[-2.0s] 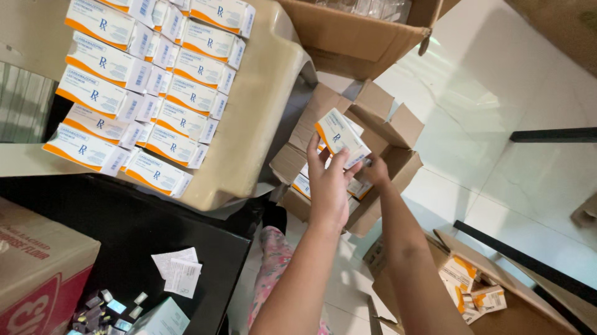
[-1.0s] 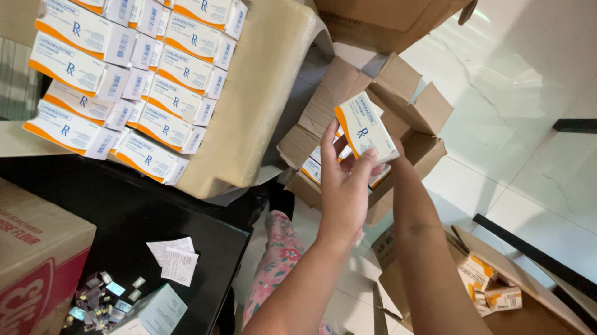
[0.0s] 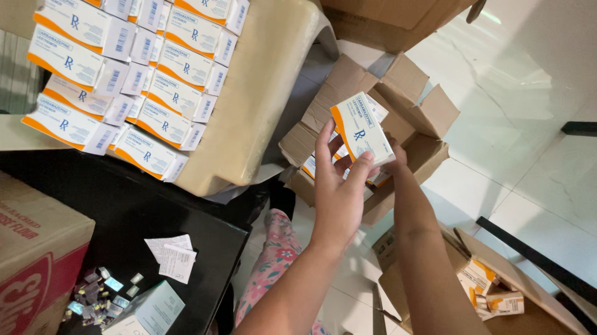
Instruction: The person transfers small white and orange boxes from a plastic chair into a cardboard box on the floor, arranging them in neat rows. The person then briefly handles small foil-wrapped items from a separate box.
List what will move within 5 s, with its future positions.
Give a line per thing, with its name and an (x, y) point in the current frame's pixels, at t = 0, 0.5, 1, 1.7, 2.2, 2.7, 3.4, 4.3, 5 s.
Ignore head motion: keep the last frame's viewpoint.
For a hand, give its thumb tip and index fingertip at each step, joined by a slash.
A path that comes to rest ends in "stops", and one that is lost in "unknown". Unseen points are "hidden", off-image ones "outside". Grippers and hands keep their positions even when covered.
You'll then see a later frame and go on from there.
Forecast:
white and orange medicine box: (363, 131) (360, 130) (361, 128) (363, 130) (362, 130) (363, 133) (371, 149) hidden hidden
left hand: (369, 155)/(336, 119) (369, 155)/(334, 118) (369, 154)/(335, 118) (370, 155)/(336, 119) (370, 155)/(336, 120) (371, 156)/(337, 120) (377, 173)/(349, 130) (386, 168)/(364, 130) (378, 158)/(353, 126)
right hand: (374, 144)/(383, 135) (374, 147)/(383, 141) (377, 157)/(389, 145) (382, 156)/(397, 142) (383, 168)/(394, 153) (369, 163)/(375, 148) (379, 144)/(381, 138) (376, 149)/(373, 151) (398, 141)/(390, 146)

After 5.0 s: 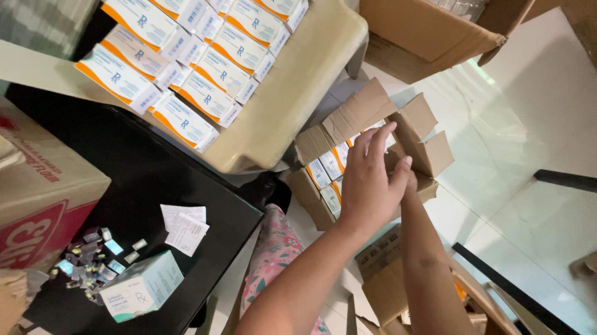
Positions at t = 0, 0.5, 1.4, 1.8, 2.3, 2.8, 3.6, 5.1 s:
white and orange medicine box: (142, 19) (142, 19) (22, 86) (191, 164) (283, 165) (390, 226) hidden hidden
white and orange medicine box: (173, 3) (173, 3) (166, 30) (333, 96) hidden hidden hidden hidden
white and orange medicine box: (183, 123) (183, 123) (183, 123) (183, 123) (183, 123) (183, 123) (183, 123) (150, 135)
white and orange medicine box: (114, 75) (114, 75) (114, 75) (114, 75) (114, 75) (114, 75) (114, 75) (99, 109)
left hand: (408, 160)/(391, 123) (378, 146)/(358, 116) (147, 149)/(143, 146) (283, 153)/(269, 135) (336, 153)/(314, 136) (401, 219)/(369, 181) (385, 200)/(352, 165) (75, 175)/(80, 170)
right hand: (398, 156)/(388, 160) (382, 163)/(384, 157) (139, 79)/(166, 37) (324, 138)/(344, 126) (353, 196)/(360, 184) (411, 210)/(405, 180) (360, 214)/(370, 210) (95, 157)/(71, 120)

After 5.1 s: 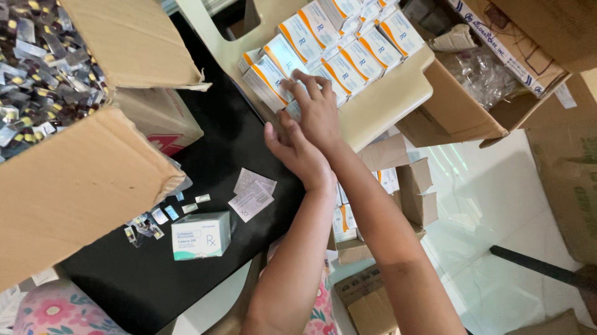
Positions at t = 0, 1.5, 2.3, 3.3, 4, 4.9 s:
white and orange medicine box: (293, 112) (393, 160) (411, 163) (428, 183) (412, 204) hidden
white and orange medicine box: (271, 81) (373, 229) (386, 224) hidden (423, 226) (423, 226)
white and orange medicine box: (326, 84) (326, 84) (326, 84) (326, 84) (326, 84) (355, 97)
left hand: (289, 124)/(270, 122) (402, 182)/(397, 176) (424, 184)/(408, 169) (432, 208)/(417, 184) (450, 187)/(441, 173) (373, 151)/(352, 138)
right hand: (280, 115)/(282, 84) (354, 234)/(378, 230) (363, 235)/(366, 221) (398, 213)/(401, 201) (429, 202)/(428, 202) (352, 129)/(367, 97)

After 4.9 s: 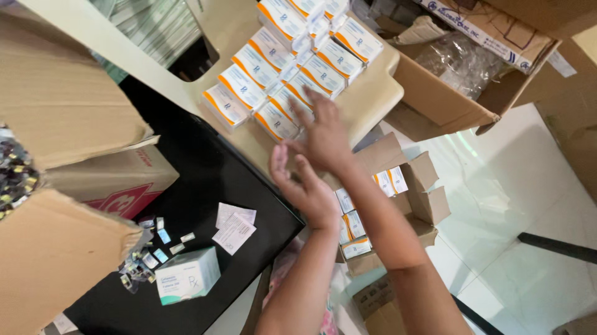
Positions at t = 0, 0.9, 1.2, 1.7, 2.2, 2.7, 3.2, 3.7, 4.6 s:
white and orange medicine box: (277, 122) (331, 170) (397, 175) (411, 183) (419, 194) hidden hidden hidden hidden
white and orange medicine box: (293, 104) (361, 162) (424, 196) (431, 195) (441, 193) hidden hidden hidden hidden
white and orange medicine box: (307, 88) (307, 88) (307, 88) (307, 88) (307, 88) (307, 88) (302, 99) (360, 178) (422, 226)
white and orange medicine box: (323, 75) (323, 75) (323, 75) (323, 75) (323, 75) (323, 75) (320, 83) (379, 161) hidden
left hand: (300, 158)/(279, 148) (345, 176)/(303, 157) (412, 182)/(373, 155) (422, 186)/(395, 158) (429, 189)/(412, 159) (426, 173)/(402, 149) (325, 155)/(298, 142) (360, 170)/(326, 146) (440, 226)/(435, 197)
right hand: (292, 138)/(296, 102) (351, 191)/(358, 168) (413, 204)/(428, 193) (412, 184)/(408, 178) (431, 196)/(429, 197) (415, 181)/(440, 174) (301, 124)/(313, 84) (353, 203)/(374, 169) (435, 231)/(424, 218)

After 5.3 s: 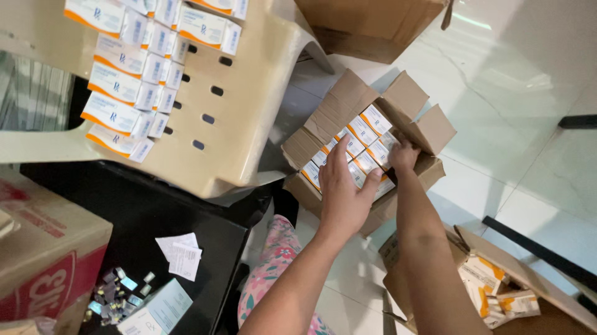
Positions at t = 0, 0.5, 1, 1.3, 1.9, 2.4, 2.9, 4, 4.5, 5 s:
white and orange medicine box: (203, 29) (203, 29) (203, 29) (225, 94) (364, 188) (340, 158) (338, 164) hidden hidden hidden
white and orange medicine box: (216, 4) (216, 4) (216, 4) (246, 64) (423, 175) (399, 152) (391, 153) hidden hidden hidden
white and orange medicine box: (95, 13) (95, 13) (95, 13) (95, 13) (95, 13) hidden hidden hidden (130, 83) (262, 182)
white and orange medicine box: (141, 28) (141, 28) (141, 28) (141, 28) (141, 28) hidden hidden hidden (150, 41) (302, 169)
left hand: (377, 174)/(344, 136) (364, 168)/(324, 137) (218, 188)/(183, 181) (222, 184)/(198, 176) (379, 190)/(358, 173) (353, 157)/(344, 151) (349, 161)/(337, 150) (302, 154)/(311, 146) (175, 212)/(178, 195) (284, 180)/(277, 161)
right hand: (392, 138)/(401, 134) (411, 141)/(417, 140) (213, 106)/(199, 66) (218, 117)/(206, 79) (422, 196)/(431, 179) (398, 153)/(398, 144) (401, 139)/(404, 137) (377, 155)/(397, 133) (150, 98)/(113, 55) (301, 215)/(305, 177)

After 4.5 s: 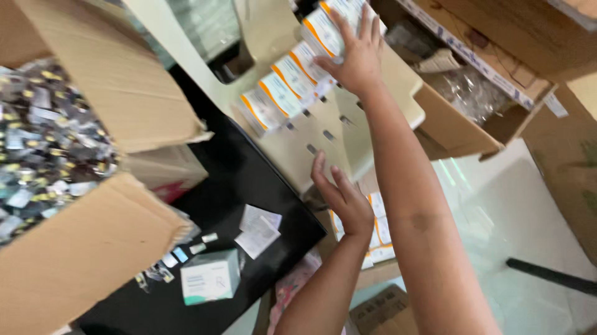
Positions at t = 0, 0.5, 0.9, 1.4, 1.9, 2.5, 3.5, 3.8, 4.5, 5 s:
white and orange medicine box: (324, 35) (398, 177) (439, 217) (425, 204) (426, 202) (427, 198) (456, 237) hidden hidden hidden
white and orange medicine box: (347, 14) (430, 181) (444, 233) (423, 225) hidden hidden hidden hidden hidden hidden
white and orange medicine box: (281, 95) (281, 95) (281, 95) (281, 95) (281, 95) (281, 95) (281, 95) (281, 95) (281, 95) (288, 110)
white and orange medicine box: (296, 77) (296, 77) (296, 77) (296, 77) (296, 77) (296, 77) (296, 77) (296, 77) (296, 77) (306, 91)
left hand: (334, 166)/(320, 152) (421, 183)/(402, 166) (454, 226)/(429, 203) (443, 211)/(416, 193) (445, 208)/(417, 188) (445, 204)/(419, 186) (459, 223)/(426, 195) (455, 211)/(427, 189) (402, 179)/(384, 161) (316, 171)/(292, 160)
right hand: (319, 56)/(334, 7) (441, 216)/(449, 189) (451, 248)/(457, 233) (411, 224)/(422, 222) (405, 207)/(400, 196) (406, 208)/(401, 199) (466, 238)/(476, 230) (410, 219)/(423, 216) (433, 178)/(444, 162) (290, 134)/(305, 97)

